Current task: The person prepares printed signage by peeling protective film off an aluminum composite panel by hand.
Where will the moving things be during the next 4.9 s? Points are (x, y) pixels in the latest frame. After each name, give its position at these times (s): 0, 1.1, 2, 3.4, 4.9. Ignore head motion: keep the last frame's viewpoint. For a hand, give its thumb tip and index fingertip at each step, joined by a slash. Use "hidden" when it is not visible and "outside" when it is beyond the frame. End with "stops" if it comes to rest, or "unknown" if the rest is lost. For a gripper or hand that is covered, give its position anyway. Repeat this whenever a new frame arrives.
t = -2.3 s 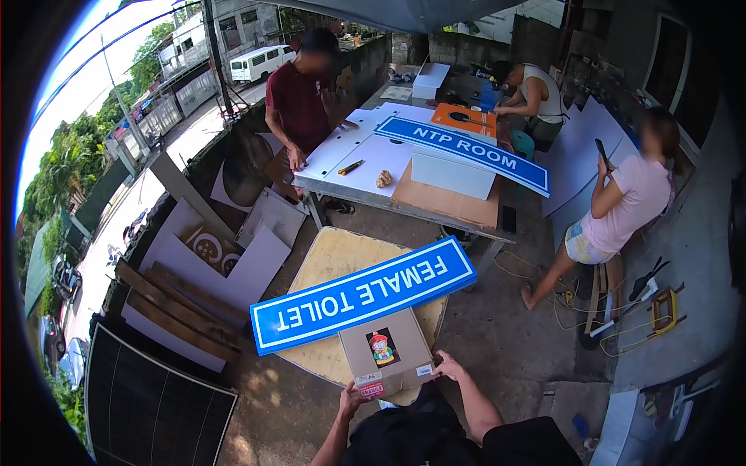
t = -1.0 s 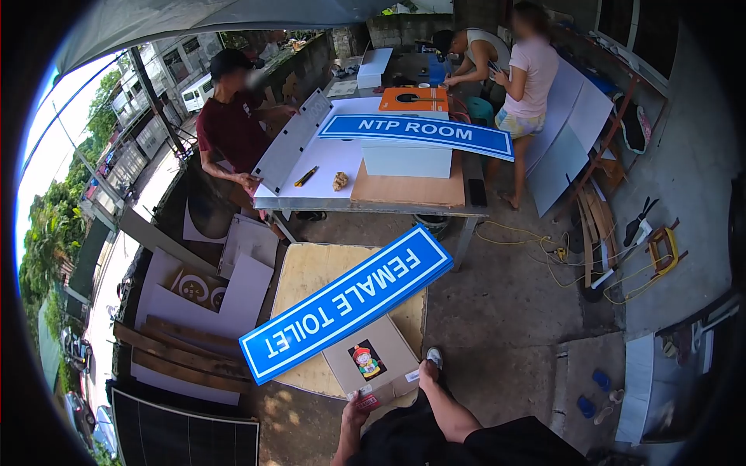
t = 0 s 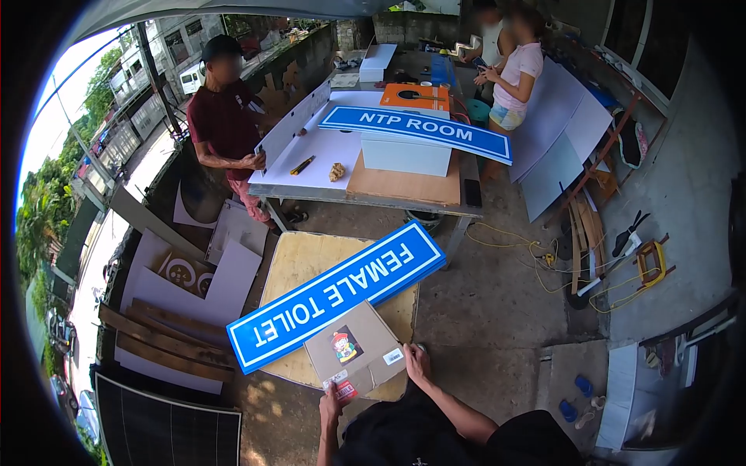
cardboard box with cartoon sticker: (353, 352) (349, 341) (342, 348) (383, 343) (431, 179)
left hand: (333, 383)/(342, 397) (317, 364)/(308, 346) (328, 364)/(311, 346) (367, 396)/(346, 387) (483, 193)/(466, 181)
right hand: (406, 347)/(406, 350) (387, 303)/(391, 296) (396, 330)/(383, 301) (417, 361)/(414, 342) (516, 156)/(518, 155)

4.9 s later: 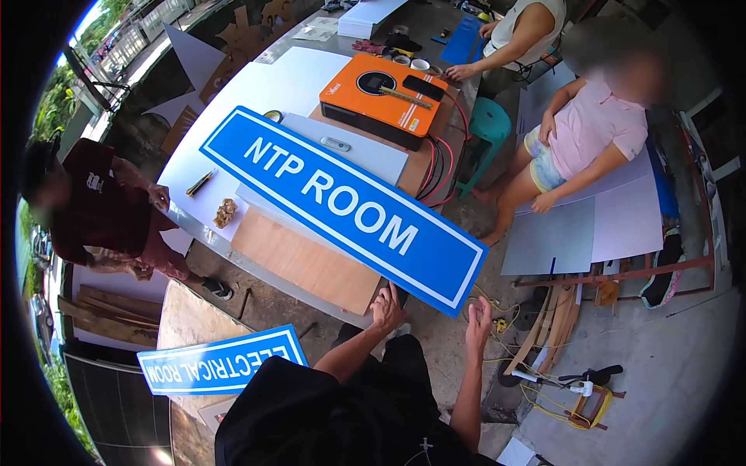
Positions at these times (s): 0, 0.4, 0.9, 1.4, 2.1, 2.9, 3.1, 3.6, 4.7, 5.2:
blue STORAGE ROOM sign with brown backing: hidden hidden hidden hidden (435, 255) (377, 219) (361, 211) (380, 203) (389, 263) (382, 267)
blue NTP ROOM sign with brown backing: (332, 198) (330, 202) (333, 199) (333, 196) (246, 99) stops
left hand: (405, 312)/(390, 284) (404, 294)/(395, 281) (404, 289)/(396, 278) (367, 313)/(354, 296) (352, 274)/(353, 271) (371, 301)/(370, 302) (359, 291)/(361, 291) (328, 260)/(334, 259) (304, 282)/(302, 266) (347, 299)/(343, 284)
right hand: (472, 305)/(481, 297) (470, 258)/(486, 240) (471, 255)/(484, 241) (477, 248)/(486, 238) (460, 228)/(470, 218) (476, 243)/(488, 242) (485, 237)/(492, 235) (542, 250)/(549, 246) (547, 327)/(546, 316) (518, 246)/(527, 239)

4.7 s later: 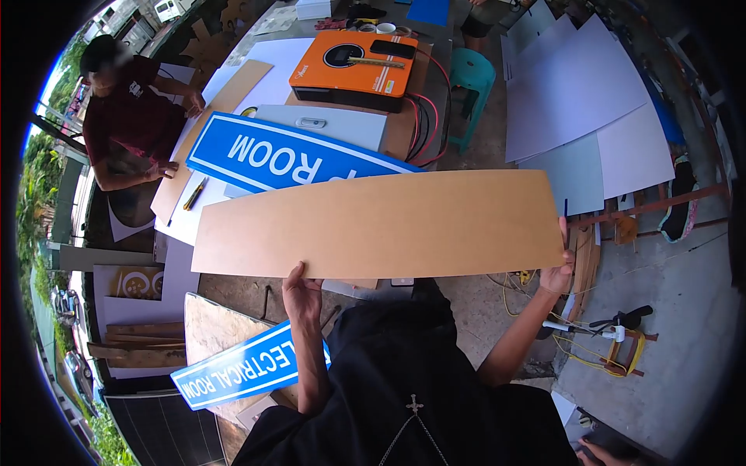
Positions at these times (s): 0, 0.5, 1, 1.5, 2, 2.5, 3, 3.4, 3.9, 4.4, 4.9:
blue STORAGE ROOM sign with brown backing: (379, 225) (379, 233) (413, 216) (432, 216) stops
left hand: (299, 264)/(296, 248) (349, 272)/(344, 258) (354, 268)/(358, 259) (350, 271)/(353, 262) (348, 273)/(352, 264) (348, 273)/(353, 264) (347, 273)/(353, 264) (350, 272)/(356, 262) stops
right hand: (566, 269)/(564, 257) (522, 187)/(530, 178) (522, 171)/(525, 168) (527, 170)/(530, 167) (523, 172)/(524, 171) (523, 166)/(515, 176) (529, 169)/(521, 172) (527, 169)/(517, 173) (524, 167)/(516, 172) (522, 165)/(515, 169) (521, 163)/(515, 168)

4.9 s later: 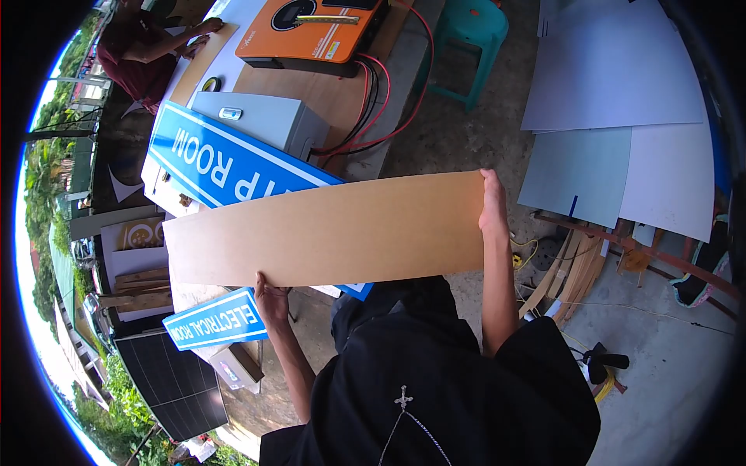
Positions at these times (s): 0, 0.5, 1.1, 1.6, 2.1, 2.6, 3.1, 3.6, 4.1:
blue STORAGE ROOM sign with brown backing: (324, 233) (322, 233) (320, 234) (316, 236) (315, 236) (321, 234) (322, 234) (318, 234) (294, 244)

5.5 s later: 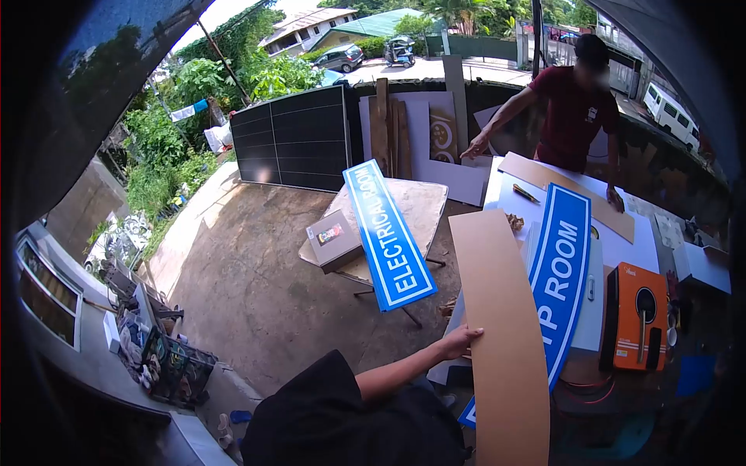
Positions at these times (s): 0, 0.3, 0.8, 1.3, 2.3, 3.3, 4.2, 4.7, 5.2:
blue STORAGE ROOM sign with brown backing: (508, 340) (509, 337) (505, 346) (502, 339) (505, 362) (522, 339) (527, 364) stops
left hand: (483, 329)/(487, 324) (483, 329)/(487, 324) (484, 330)/(487, 325) (482, 329)/(485, 325) (493, 333)/(500, 333) (502, 331)/(499, 324) (398, 267)/(384, 268) (398, 322)/(398, 315) (329, 405)/(343, 396)
right hand: (551, 455)/(543, 447) (551, 451)/(543, 445) outside outside outside outside (419, 420)/(432, 436) (335, 419)/(342, 434) (239, 412)/(238, 416)

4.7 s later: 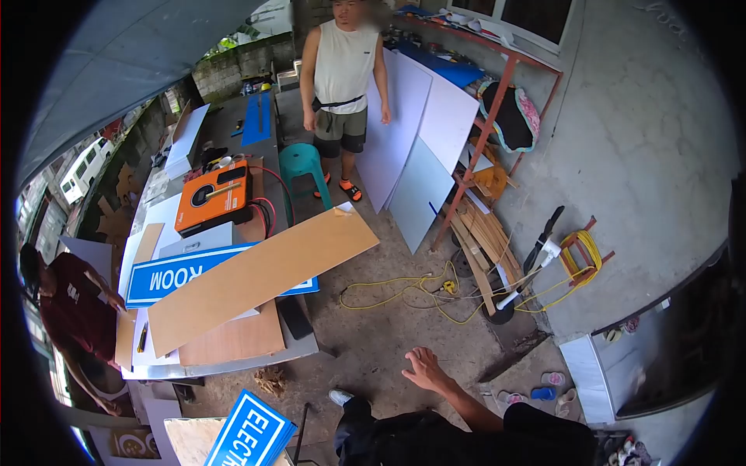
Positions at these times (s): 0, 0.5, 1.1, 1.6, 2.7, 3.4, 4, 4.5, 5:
cardboard box with cartoon sticker: hidden hidden (547, 345) (599, 418) (662, 368) hidden hidden hidden hidden
left hand: (288, 402)/(287, 410) (406, 392)/(391, 394) (541, 316)/(536, 320) (614, 404)/(605, 415) (662, 357)/(658, 360) unknown
right hand: (404, 373)/(409, 355) (517, 423)/(521, 419) (558, 443)/(558, 445) outside unknown

